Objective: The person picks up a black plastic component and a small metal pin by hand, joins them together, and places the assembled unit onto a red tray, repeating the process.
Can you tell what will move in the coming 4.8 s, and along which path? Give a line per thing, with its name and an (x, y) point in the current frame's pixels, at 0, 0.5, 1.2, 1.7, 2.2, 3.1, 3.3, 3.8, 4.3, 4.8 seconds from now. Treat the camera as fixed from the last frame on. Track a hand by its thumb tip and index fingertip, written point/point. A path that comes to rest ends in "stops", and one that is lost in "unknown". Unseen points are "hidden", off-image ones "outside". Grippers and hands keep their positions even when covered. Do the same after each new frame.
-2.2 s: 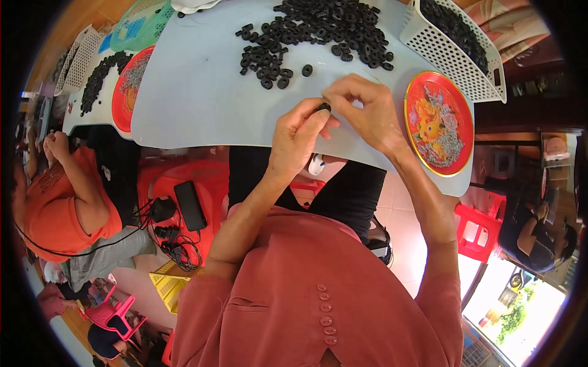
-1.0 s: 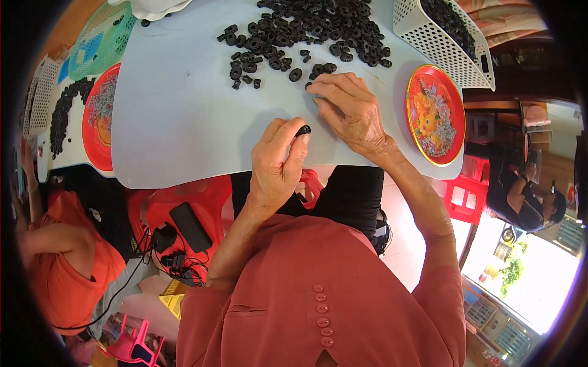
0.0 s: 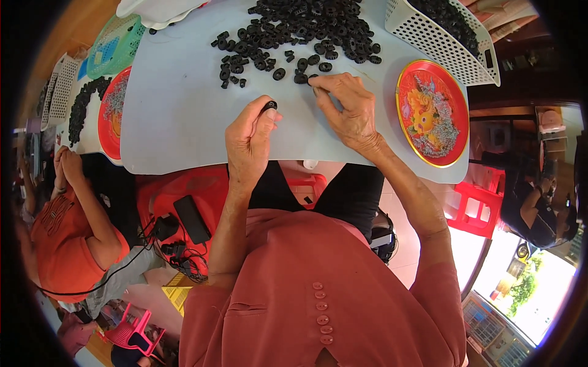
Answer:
black oval plastic housing: (270, 106) (271, 105) (271, 105) (281, 107) (305, 113) (308, 109) stops
small black plastic plunger: hidden hidden hidden (296, 95) (318, 110) stops
left hand: (272, 112)/(272, 100) (271, 112)/(272, 98) (272, 112)/(273, 100) (282, 114)/(284, 102) (304, 119)/(310, 109) (310, 115)/(317, 104) stops
right hand: (320, 94)/(314, 83) (307, 71)/(300, 68) (306, 75)/(302, 72) (305, 94)/(296, 90) (325, 111)/(313, 103) (326, 108)/(316, 100) stops

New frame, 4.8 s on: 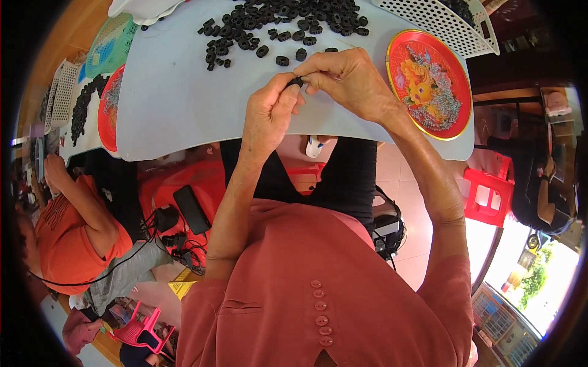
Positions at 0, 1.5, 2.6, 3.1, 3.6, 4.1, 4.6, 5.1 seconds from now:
black oval plastic housing: (294, 83) (292, 78) (291, 79) (291, 76) (288, 76) (292, 77) (290, 81) (283, 107)
left hand: (295, 87)/(303, 77) (291, 83)/(298, 75) (290, 81)/(297, 78) (286, 81)/(295, 80) (281, 79)/(295, 75) (284, 79)/(295, 76) (282, 82)/(299, 78) (250, 76)/(268, 83)
right hand: (314, 77)/(303, 76) (309, 72)/(297, 71) (304, 77)/(295, 72) (304, 86)/(292, 71) (295, 92)/(290, 60) (286, 94)/(290, 63) (287, 94)/(286, 68) (283, 113)/(282, 96)

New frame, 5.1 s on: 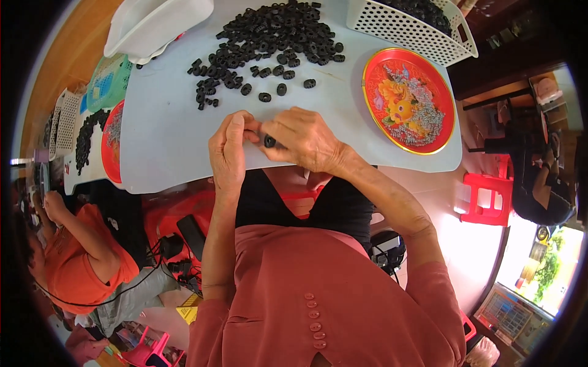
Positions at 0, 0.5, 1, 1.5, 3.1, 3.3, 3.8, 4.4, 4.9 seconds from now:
left hand: (236, 115)/(254, 119) (253, 125)/(261, 120) (262, 116)/(264, 114) (267, 119)/(271, 116) (243, 123)/(249, 118) (242, 121)/(248, 116) (244, 120)/(250, 112) (242, 119)/(248, 112) (216, 129)/(223, 121)
right hand: (269, 146)/(267, 131) outside (285, 63)/(282, 55) (313, 99)/(309, 96) (281, 108)/(282, 83) (272, 98)/(272, 75) (256, 66)/(257, 53) (232, 89)/(223, 71) (246, 95)/(237, 87)

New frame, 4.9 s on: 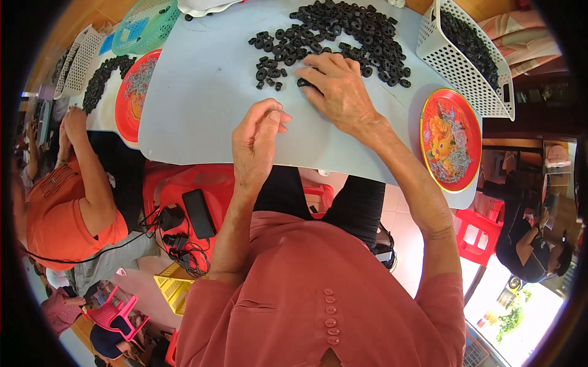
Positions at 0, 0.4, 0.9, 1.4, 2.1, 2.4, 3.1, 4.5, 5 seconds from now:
black oval plastic housing: (289, 61) (289, 61) (289, 61) (264, 69) (296, 111) (336, 130) (387, 149) (387, 150) (385, 155)
left hand: (275, 114)/(282, 107) (277, 116)/(283, 109) (279, 120)/(281, 109) (278, 119)/(283, 111) (281, 108)/(281, 91) (304, 112)/(306, 99) (331, 129)/(339, 117) (335, 133)/(340, 125) (345, 137)/(349, 127)
right hand: (309, 87)/(304, 76) (293, 68)/(282, 59) (288, 82)/(282, 76) (287, 73)/(279, 67) (298, 94)/(288, 84) (327, 107)/(319, 97) (448, 114)/(446, 106) (433, 145)/(432, 141) (411, 134)/(411, 125)

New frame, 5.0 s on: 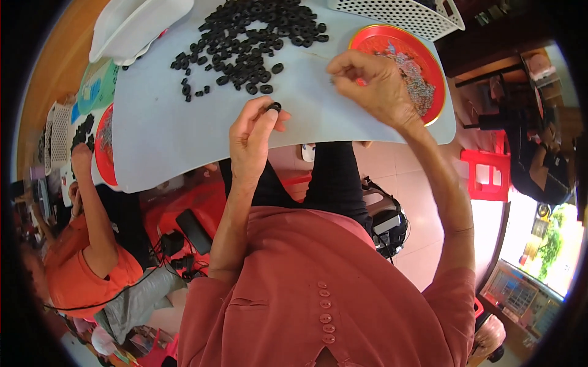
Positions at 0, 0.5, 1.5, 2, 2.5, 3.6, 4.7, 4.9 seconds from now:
black oval plastic housing: (275, 107) (263, 110) (205, 123) (255, 107) (270, 106) (268, 107) (268, 102) (268, 101)
small metal pin: (332, 80) (267, 105) hidden hidden hidden hidden hidden hidden
small black plastic plunger: (207, 89) (207, 89) (205, 90) (302, 96) (301, 92) (273, 102) (274, 98) (273, 97)
left hand: (272, 112)/(275, 101) (260, 116)/(266, 108) (203, 130)/(209, 119) (252, 113)/(257, 103) (268, 110)/(273, 101) (265, 112)/(272, 106) (270, 106)/(275, 96) (269, 105)/(274, 95)
right hand: (339, 82)/(334, 73) (271, 106)/(267, 97) (228, 98)/(219, 94) (306, 102)/(302, 91) (306, 96)/(305, 89) (280, 103)/(270, 98) (283, 94)/(273, 92) (282, 94)/(275, 94)

